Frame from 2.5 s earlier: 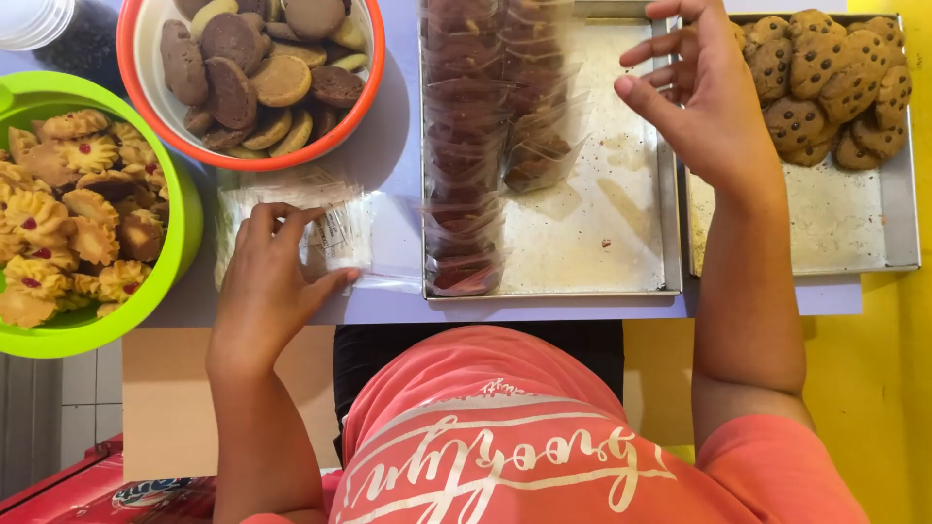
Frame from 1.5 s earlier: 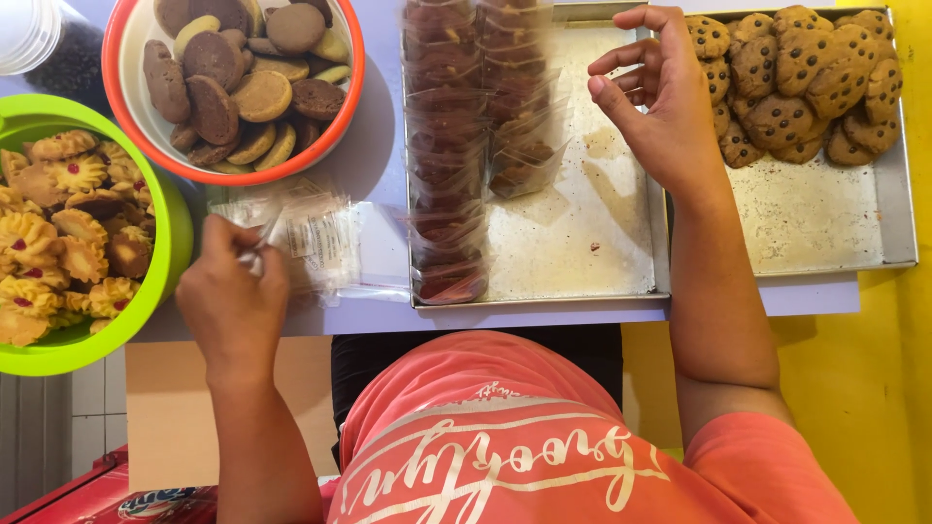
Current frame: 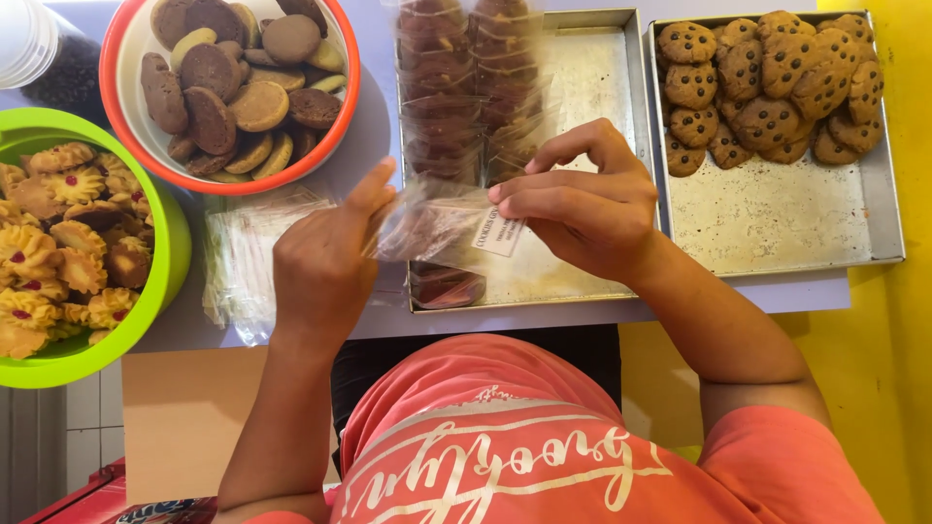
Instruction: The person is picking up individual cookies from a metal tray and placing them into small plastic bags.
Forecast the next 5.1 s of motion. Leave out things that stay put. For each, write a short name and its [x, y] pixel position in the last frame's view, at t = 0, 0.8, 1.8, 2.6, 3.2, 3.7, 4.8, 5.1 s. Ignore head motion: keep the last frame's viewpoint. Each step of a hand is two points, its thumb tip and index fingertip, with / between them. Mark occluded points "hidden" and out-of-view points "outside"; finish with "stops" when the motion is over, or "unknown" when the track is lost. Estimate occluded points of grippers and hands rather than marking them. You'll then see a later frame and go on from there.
small clear plastic bag: [451, 226] [646, 26] [522, 144] [535, 157] [529, 147] [534, 132] [533, 91] [529, 81]
left hand: [385, 200]/[386, 167] [366, 229]/[373, 198] [514, 118]/[527, 109] [532, 131]/[532, 133] [537, 128]/[539, 119] [537, 123]/[546, 79] [524, 96]/[541, 67] [508, 83]/[522, 54]
right hand: [507, 203]/[504, 207] [619, 32]/outside [550, 122]/[553, 104] [581, 116]/[609, 108] [534, 115]/[548, 99] [527, 143]/[542, 119] [597, 91]/[587, 93] [792, 46]/[832, 2]

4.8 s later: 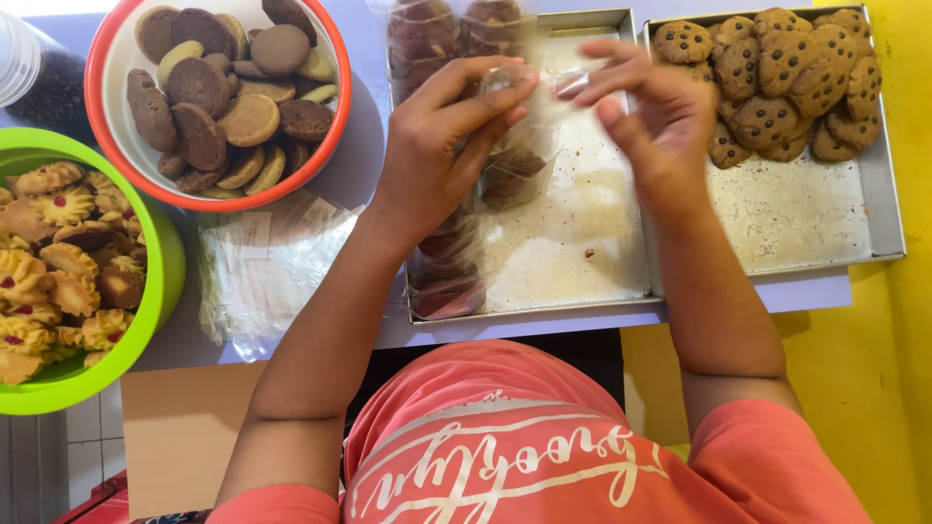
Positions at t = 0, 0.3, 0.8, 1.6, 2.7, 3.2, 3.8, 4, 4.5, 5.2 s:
small clear plastic bag: [527, 102] [523, 92] [533, 89] [526, 92] [518, 77] [533, 70] [535, 86] [536, 94] [530, 110] [533, 115]
chocolate chip cookie: [783, 61] [783, 61] [779, 56] [822, 9] [599, 56] [580, 65] [561, 83] [553, 94] [527, 110] [530, 114]
left hand: [518, 107]/[534, 78] [502, 95]/[515, 66] [510, 95]/[528, 72] [509, 101]/[526, 78] [501, 89]/[516, 53] [506, 95]/[515, 40] [520, 122]/[529, 43] [523, 128]/[535, 49] [514, 120]/[465, 12] [532, 122]/[537, 127]
right hand: [592, 102]/[581, 102] [788, 45]/outside [740, 87]/[796, 23] [764, 19]/outside [593, 64]/[619, 40] [594, 75]/[610, 49] [589, 82]/[605, 58] [578, 89]/[598, 65] [559, 111]/[595, 84] [572, 134]/[557, 80]

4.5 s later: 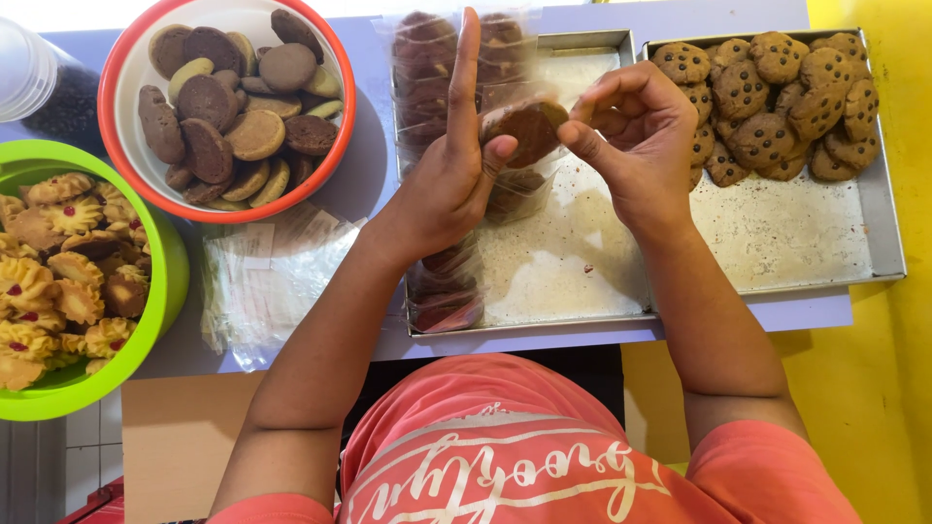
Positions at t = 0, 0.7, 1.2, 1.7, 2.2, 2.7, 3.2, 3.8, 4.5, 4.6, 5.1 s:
small clear plastic bag: [530, 128] [533, 134] [528, 144] [524, 140] [535, 134] [529, 129] [624, 94] [519, 189] [522, 191] [519, 192] [518, 200]
chocolate chip cookie: [524, 132] [533, 135] [524, 146] [516, 146] [525, 142] [518, 137] [612, 100] [516, 201] [518, 199] [515, 201] [511, 208]
left hand: [514, 137]/[468, 33] [531, 140]/[537, 145] [516, 142]/[507, 55] [510, 117]/[500, 130] [511, 117]/[502, 131] [505, 111]/[496, 123] [467, 114]/[470, 94] [379, 164]/[386, 137] [308, 214]/[299, 198] [306, 214]/[296, 198] [350, 292]/[310, 240]
right hand: [559, 129]/[594, 104] [570, 152]/[558, 100] [546, 149]/[555, 138] [565, 134]/[570, 133] [578, 108]/[604, 99] [576, 106]/[597, 93] [648, 86]/[650, 85] [534, 202]/[545, 209] [516, 232]/[549, 162] [515, 232]/[548, 165] [537, 224]/[586, 141]

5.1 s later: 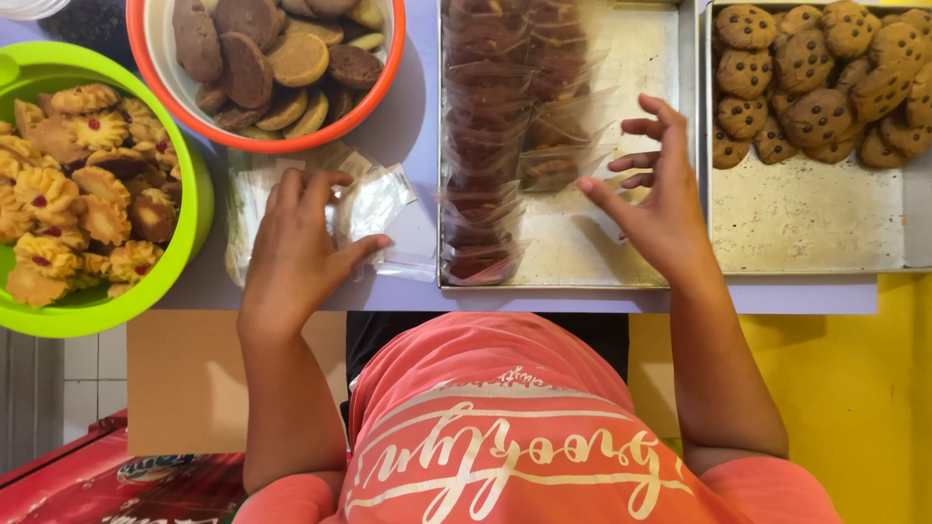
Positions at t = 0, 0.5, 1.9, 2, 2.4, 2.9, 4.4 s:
small clear plastic bag: hidden [336, 208] [288, 203] [286, 201] [416, 237] [518, 183] [575, 91]
left hand: [382, 241]/[345, 182] [372, 236]/[354, 192] [224, 221]/[227, 219] [223, 219]/[231, 217] [344, 257]/[350, 229] [224, 203]/[226, 187] [553, 69]/[567, 62]
right hand: [581, 185]/[646, 101] [610, 164]/[654, 112] [643, 173]/[693, 148] [621, 180]/[675, 154] [443, 243]/[458, 185] [557, 173]/[588, 174] [604, 79]/[619, 69]

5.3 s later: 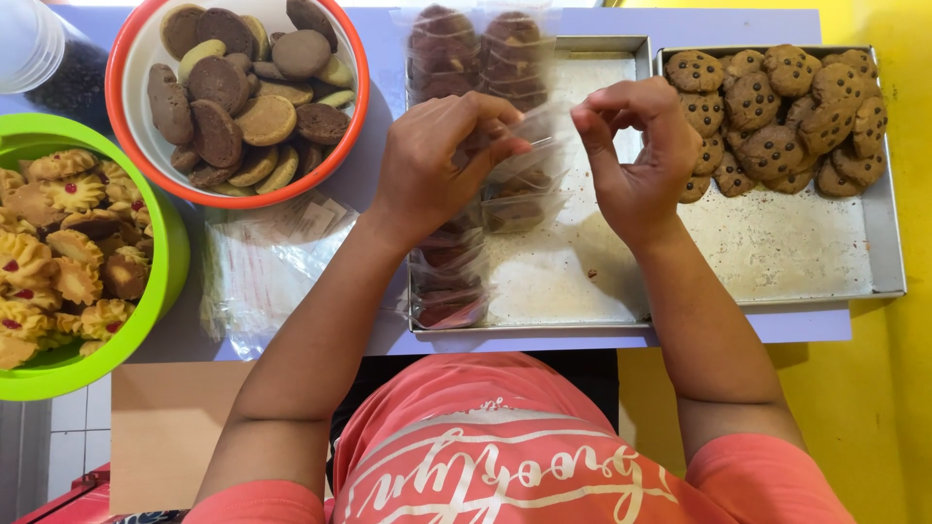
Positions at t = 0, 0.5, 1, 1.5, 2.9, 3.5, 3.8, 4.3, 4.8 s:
small clear plastic bag: [536, 143] [526, 138] [529, 131] [538, 121] [515, 117] [508, 80] [514, 85] [529, 106] [521, 118]
chocolate chip cookie: [744, 64] [744, 64] [744, 64] [744, 64] [719, 53] [640, 39] [585, 76] [550, 104] [506, 125]
left hand: [529, 140]/[510, 122] [536, 157]/[505, 95] [531, 147]/[500, 85] [548, 169]/[554, 123] [504, 109]/[519, 93] [491, 101]/[507, 71] [491, 101]/[507, 70] [516, 127]/[519, 66] [523, 137]/[487, 32]
right hand: [580, 109]/[598, 105] [551, 130]/[545, 123] [541, 138]/[544, 130] [536, 148]/[528, 143] [731, 49]/[718, 42] [661, 35]/[673, 27] [603, 78]/[619, 52] [563, 101]/[588, 77] [563, 115]/[573, 92]

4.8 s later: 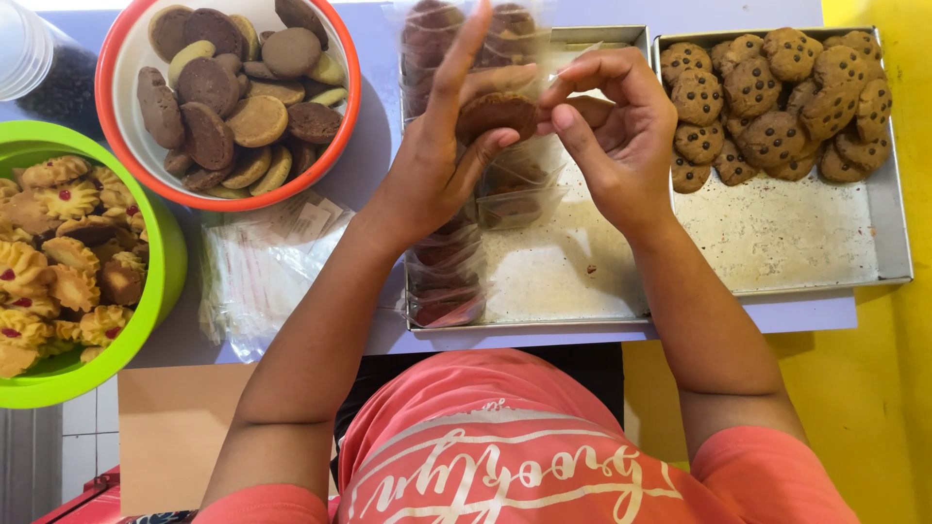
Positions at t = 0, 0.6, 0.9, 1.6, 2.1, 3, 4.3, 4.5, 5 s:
small clear plastic bag: [513, 111] [515, 122] [507, 122] [508, 144] [513, 151] [520, 213] stops
chocolate chip cookie: [498, 118] [500, 137] [496, 140] [504, 157] [507, 160] [514, 219] stops
left hand: [515, 130]/[475, 23] [516, 119]/[507, 107] [503, 117]/[443, 78] [497, 110]/[495, 122] [498, 127]/[498, 123] [417, 115]/[432, 104] [316, 247]/[295, 214] [312, 252]/[264, 215] [275, 256]/[237, 217]
right hand: [556, 106]/[566, 82] [567, 149]/[566, 50] [540, 132]/[586, 44] [540, 122]/[589, 51] [534, 152]/[542, 137] [536, 238]/[556, 217] [584, 228]/[624, 183] [591, 224]/[632, 178] [623, 212]/[655, 176]

